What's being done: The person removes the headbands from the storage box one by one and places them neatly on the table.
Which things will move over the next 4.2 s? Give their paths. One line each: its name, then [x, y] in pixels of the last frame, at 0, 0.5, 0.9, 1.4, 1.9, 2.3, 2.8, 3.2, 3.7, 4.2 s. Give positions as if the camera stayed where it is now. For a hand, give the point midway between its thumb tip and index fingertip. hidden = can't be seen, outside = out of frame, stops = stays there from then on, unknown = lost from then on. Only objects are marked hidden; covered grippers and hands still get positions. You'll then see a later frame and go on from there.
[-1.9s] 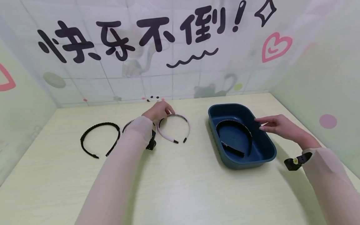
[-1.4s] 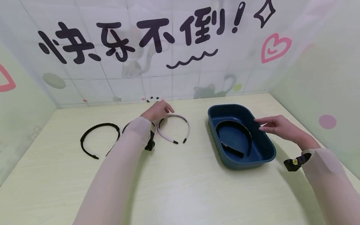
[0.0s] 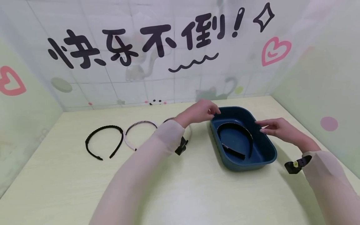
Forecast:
left hand: [210, 114] [222, 117] [230, 118] [237, 118] [238, 117] [238, 117] [233, 121] stops

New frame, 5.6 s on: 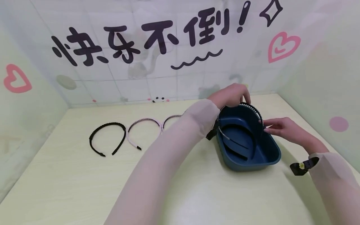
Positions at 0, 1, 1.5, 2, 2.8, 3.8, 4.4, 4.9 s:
black toothed headband with silver trim: [240, 126] [225, 129] [199, 131] [181, 138] [157, 143] [119, 157] [103, 166] [100, 172]
left hand: [237, 101] [224, 105] [199, 109] [181, 117] [157, 122] [120, 136] [106, 145] [103, 150]

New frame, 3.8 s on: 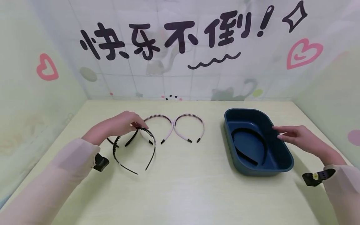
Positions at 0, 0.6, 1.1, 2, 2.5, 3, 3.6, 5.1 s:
black toothed headband with silver trim: [134, 149] [119, 156] [115, 161] [114, 166] [112, 168] [112, 168] [112, 169] [115, 169]
left hand: [136, 129] [122, 136] [119, 141] [116, 145] [117, 147] [116, 147] [116, 147] [179, 131]

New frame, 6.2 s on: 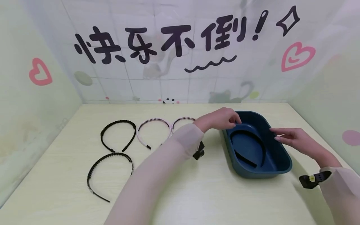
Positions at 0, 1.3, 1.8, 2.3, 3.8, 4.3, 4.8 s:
plain black toothed headband: [247, 148] [247, 148] [247, 148] [247, 148] [250, 148] [251, 146] [251, 141]
left hand: [231, 125] [237, 123] [244, 122] [253, 120] [243, 131] [245, 127] [247, 121]

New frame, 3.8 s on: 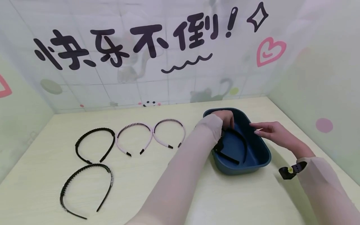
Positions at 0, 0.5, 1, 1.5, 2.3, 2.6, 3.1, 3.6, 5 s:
plain black toothed headband: [231, 145] [232, 143] [231, 139] [230, 133] [221, 130] [205, 134] [178, 144] [158, 151] [138, 174]
left hand: [224, 128] [225, 125] [226, 118] [227, 110] [218, 106] [204, 110] [177, 121] [156, 129] [139, 150]

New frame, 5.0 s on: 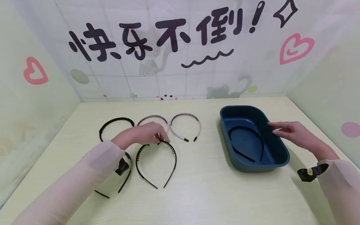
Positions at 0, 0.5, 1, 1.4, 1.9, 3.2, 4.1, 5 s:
left hand: [158, 140] [155, 143] [155, 146] [154, 147] [155, 146] [229, 121] [250, 117] [253, 125]

